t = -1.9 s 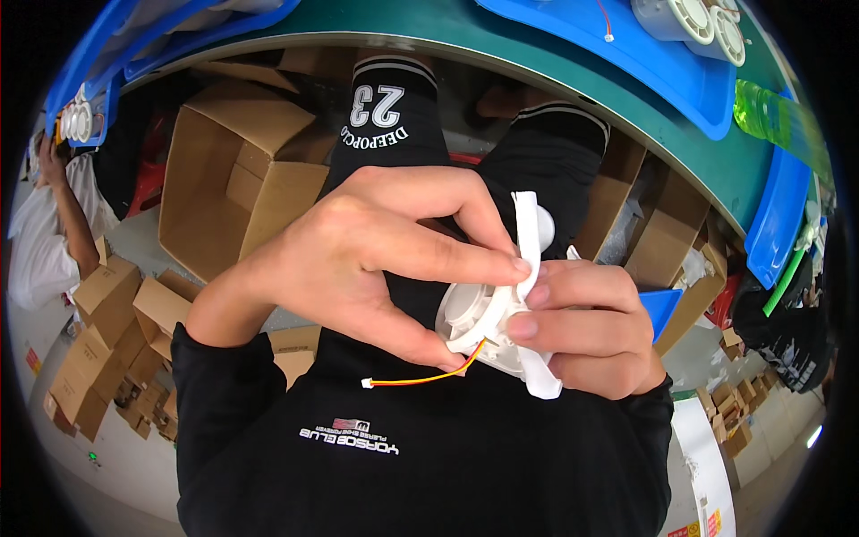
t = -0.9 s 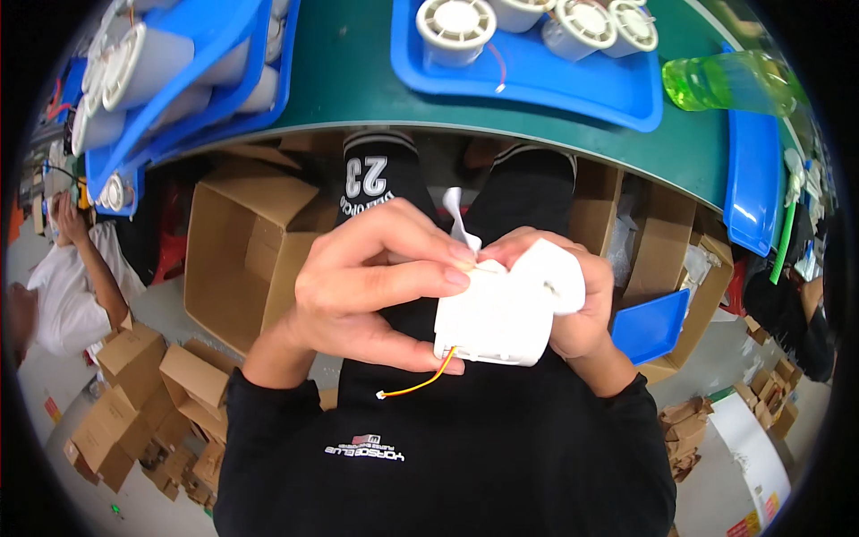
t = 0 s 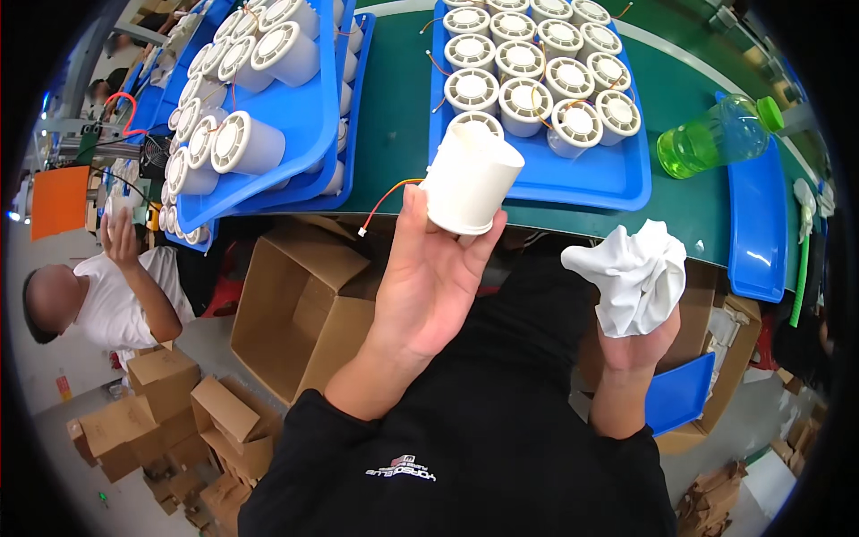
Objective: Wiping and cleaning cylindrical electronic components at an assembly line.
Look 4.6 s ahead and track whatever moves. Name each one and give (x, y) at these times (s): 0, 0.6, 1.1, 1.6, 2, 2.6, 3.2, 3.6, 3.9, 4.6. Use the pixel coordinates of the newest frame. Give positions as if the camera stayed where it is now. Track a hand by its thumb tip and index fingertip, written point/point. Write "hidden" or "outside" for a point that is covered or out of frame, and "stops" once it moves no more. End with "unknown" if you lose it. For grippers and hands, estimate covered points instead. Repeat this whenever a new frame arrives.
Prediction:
white cleaning cloth: (634, 275) (635, 269) (645, 285) (636, 280) (613, 273) (593, 287) (529, 353) (533, 272) (559, 258) (598, 202)
white cylindrical component with wire: (471, 179) (527, 172) (529, 151) stops
white cylindrical component with wire: (286, 54) (286, 54) (286, 54) (286, 54) (295, 53) (430, 91) (505, 337) (514, 274) (525, 263) (502, 205)
left hand: (398, 188)/(454, 166) (505, 196)/(488, 135) (520, 173)/(543, 136) (333, 76)/(348, 2) (275, 69)/(295, 20) (385, 149)/(395, 25) (482, 351)/(520, 323) (508, 307)/(503, 252) (526, 305)/(499, 233) (452, 222)/(488, 195)
right hand: (675, 276)/(655, 236) (673, 269)/(657, 228) (682, 283)/(666, 247) (669, 271)/(651, 246) (650, 265)/(628, 234) (539, 281)/(603, 206) (520, 369)/(487, 331) (504, 317)/(527, 218) (580, 292)/(547, 212) (607, 190)/(589, 190)

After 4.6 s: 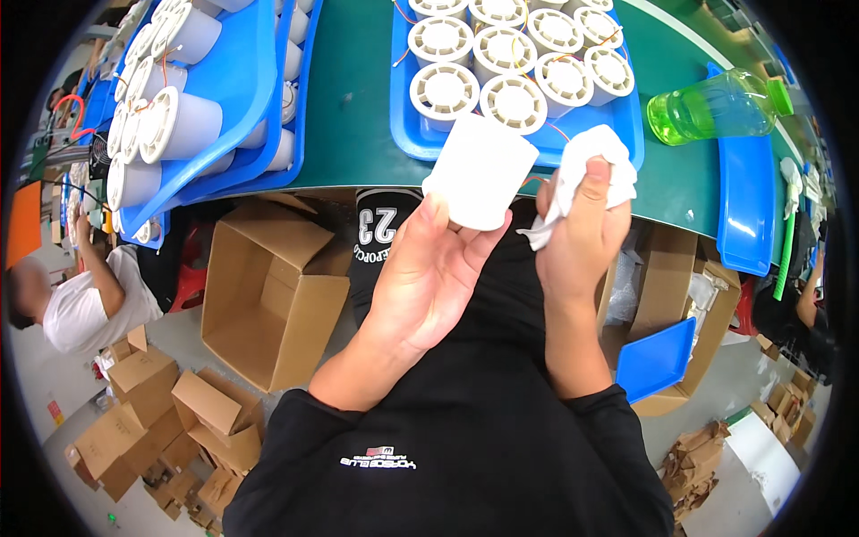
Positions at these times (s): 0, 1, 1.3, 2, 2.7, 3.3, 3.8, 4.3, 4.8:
white cleaning cloth: (591, 168) (547, 254) (564, 204) (631, 213) (656, 210) (661, 246) (672, 266) (651, 249) (624, 244)
white cylindrical component with wire: (479, 170) (485, 172) (490, 179) (498, 180) (542, 224) (557, 237) (601, 135) (572, 117) (572, 117)
left hand: (420, 194)/(461, 160) (402, 188)/(479, 172) (413, 194)/(477, 175) (427, 185)/(511, 195) (524, 270)/(500, 198) (509, 254)/(535, 254) (581, 143)/(596, 105) (572, 141)/(585, 71) (195, 35)/(171, 26)
right hand: (602, 156)/(580, 154) (519, 248)/(544, 226) (531, 213)/(550, 197) (601, 205)/(609, 185) (641, 191)/(634, 179) (648, 241)/(642, 220) (676, 261)/(665, 241) (656, 240)/(644, 228) (649, 244)/(622, 216)

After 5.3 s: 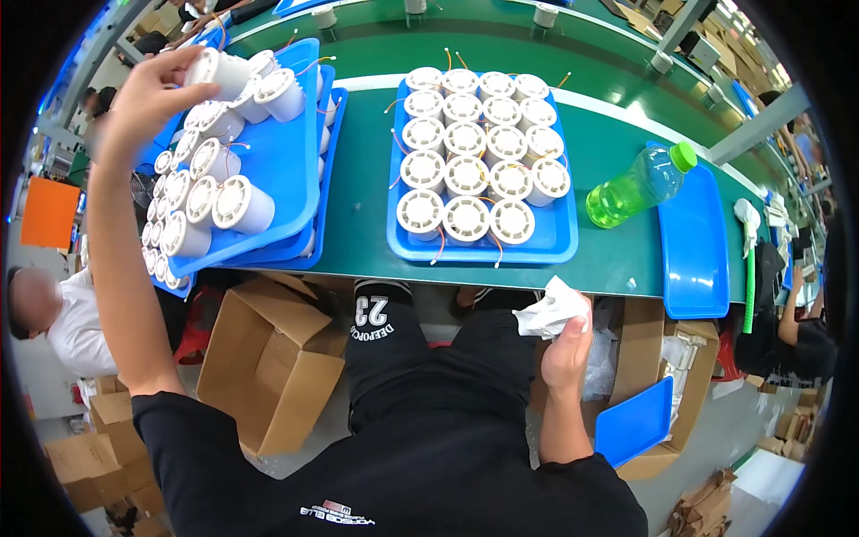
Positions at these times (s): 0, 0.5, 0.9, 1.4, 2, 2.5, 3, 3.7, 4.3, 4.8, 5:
white cleaning cloth: (553, 309) (506, 337) (508, 343) (538, 272) (488, 274) (612, 251) (603, 272) (570, 279) (467, 289) (535, 223) (540, 229)
white cylindrical component with wire: (219, 74) (487, 324) (477, 361) (507, 275) (459, 250) (476, 268) (465, 265) (414, 237) (442, 250) (436, 252) (435, 252)
left hand: (210, 92)/(205, 58) (478, 350)/(495, 315) (465, 380)/(492, 342) (495, 308)/(484, 263) (464, 280)/(436, 233) (475, 307)/(450, 251) (453, 290)/(451, 251) (375, 248)/(446, 245) (388, 254)/(456, 253) (397, 261)/(470, 266) (396, 261)/(471, 267)
right hand: (579, 316)/(558, 290) (501, 356)/(511, 291) (506, 316)/(473, 318) (544, 276)/(513, 248) (490, 272)/(487, 248) (624, 261)/(634, 233) (616, 278)/(624, 254) (587, 285)/(592, 257) (473, 282)/(480, 261) (519, 225)/(541, 226) (526, 230)/(546, 232)

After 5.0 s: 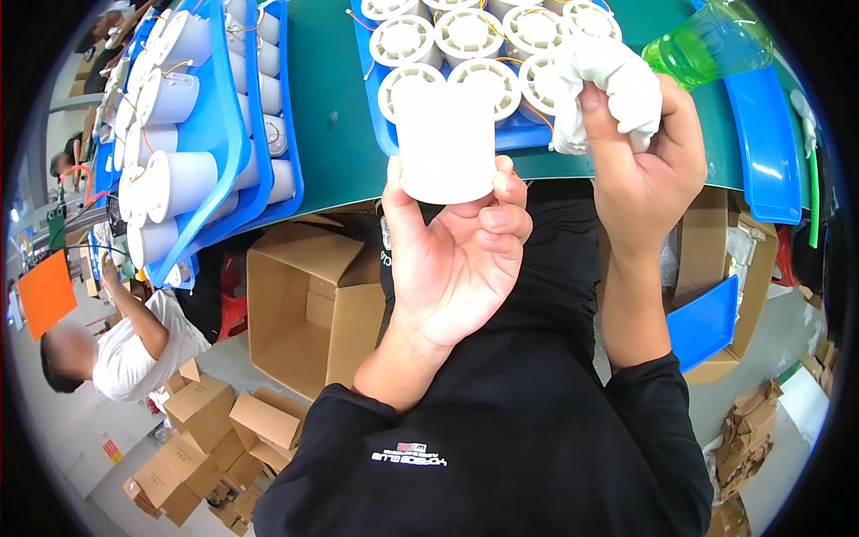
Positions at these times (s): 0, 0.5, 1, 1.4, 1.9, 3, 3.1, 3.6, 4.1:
white cleaning cloth: (604, 87) (735, 210) (724, 236) (723, 232) (724, 235) (371, 157) (386, 146) (388, 114) (376, 161)
white cylindrical component with wire: (446, 142) (654, 92) (679, 105) (711, 191) (672, 110) (631, 86) stops
blue tray filled with white components: (486, 40) (486, 40) (486, 40) (486, 40) (486, 40) (486, 40) (486, 40) (509, 24) (504, 15)
left hand: (389, 169)/(507, 156) (637, 129)/(645, 46) (628, 132)/(679, 126) (675, 246)/(711, 248) (628, 130)/(684, 100) (372, 155)/(369, 123) (379, 139)/(373, 111) (397, 101)/(394, 87) (385, 95)/(394, 77)
right hand: (582, 89)/(615, 92) (733, 200)/(746, 190) (720, 230)/(731, 226) (716, 225)/(728, 225) (718, 228)/(729, 227) (750, 141)/(762, 139) (749, 119)/(774, 120) unknown

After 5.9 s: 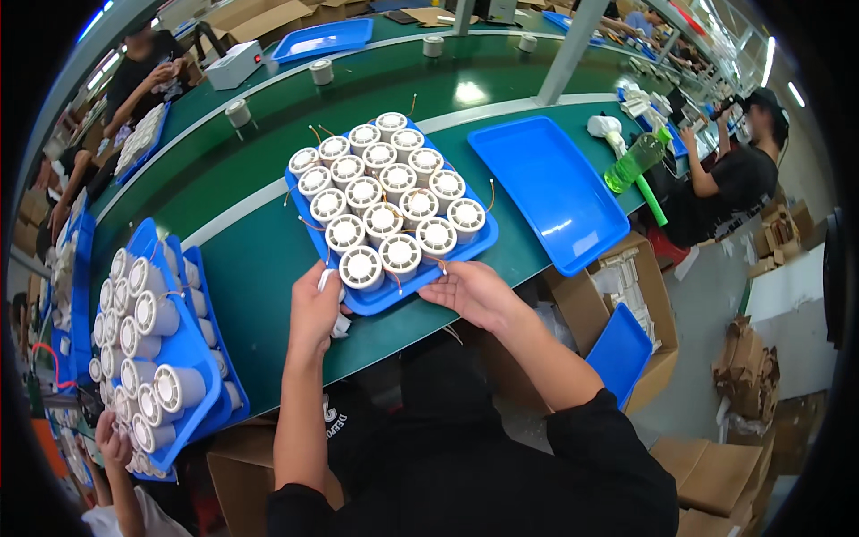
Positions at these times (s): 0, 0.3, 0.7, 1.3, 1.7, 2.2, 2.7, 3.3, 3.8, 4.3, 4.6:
white cleaning cloth: (336, 311) (321, 297) (349, 274) (420, 217) (353, 421) (430, 372) (423, 284) (283, 296) (442, 378) (440, 365) (441, 352)
white cylindrical component with wire: (400, 256) (379, 254) (405, 234) (467, 191) (504, 166) stops
white cylindrical component with wire: (435, 239) (415, 242) (437, 223) (496, 184) (529, 162) stops
white cylindrical component with wire: (466, 219) (445, 226) (463, 211) (520, 175) (549, 157) stops
white cylindrical component with wire: (179, 388) (179, 388) (179, 388) (179, 388) (179, 388) (179, 388) (201, 342) (293, 349) (424, 384) (426, 370) (430, 368)
blue tray filled with white components: (387, 212) (378, 206) (397, 190) (439, 149) (487, 142) stops
blue plastic tray: (550, 191) (550, 191) (552, 205) (573, 158) (387, 256) (358, 288) stops
left hand: (340, 270)/(346, 259) (328, 256)/(330, 240) (355, 238)/(349, 223) (419, 178)/(414, 175) (363, 406)/(352, 383) (411, 401)/(404, 358) (201, 362)/(187, 303) (293, 377)/(277, 307) (418, 407)/(416, 371) (435, 397)/(424, 371) (438, 381)/(412, 363)
right hand: (442, 261)/(429, 261) (576, 266)/(581, 264) (596, 271)/(592, 281) (666, 262)/(666, 254) (483, 287)/(483, 301) (447, 359)/(443, 337) (455, 280)/(461, 253) (329, 368)/(302, 309) (443, 402)/(410, 349) (455, 375)/(410, 339) (471, 333)/(418, 328)

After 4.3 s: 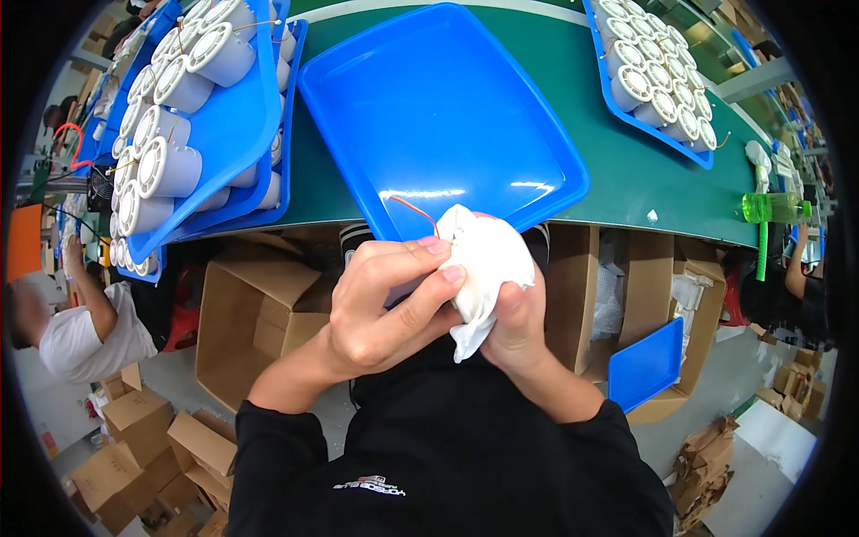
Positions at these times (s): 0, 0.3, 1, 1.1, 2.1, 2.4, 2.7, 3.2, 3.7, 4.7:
white cleaning cloth: (483, 273) (491, 257) (479, 259) (489, 256) (472, 285) (546, 235) (454, 276) (530, 234) (523, 203) (533, 204)
white cylindrical component with wire: (463, 268) (468, 268) (450, 270) (459, 277) (437, 259) (417, 238) (436, 230) (431, 210) (435, 207) (506, 22)
blue plastic tray: (440, 124) (440, 124) (440, 124) (440, 124) (440, 124) (440, 124) (440, 124) (440, 124) (440, 124) (501, 130)
left hand: (455, 305)/(461, 270) (469, 288)/(452, 252) (439, 300)/(446, 293) (441, 301)/(453, 292) (421, 289)/(413, 274) (437, 285)/(382, 218) (441, 279)/(403, 210) (369, 230)/(427, 201) (363, 221)/(431, 198) (518, 30)/(498, 6)
right hand: (494, 298)/(464, 223) (540, 257)/(479, 215) (470, 262)/(464, 222) (486, 244)/(468, 220) (456, 277)/(449, 237) (535, 217)/(542, 190) (443, 266)/(440, 231) (532, 227)/(543, 192) (518, 214)/(527, 175) (531, 211)/(550, 191)

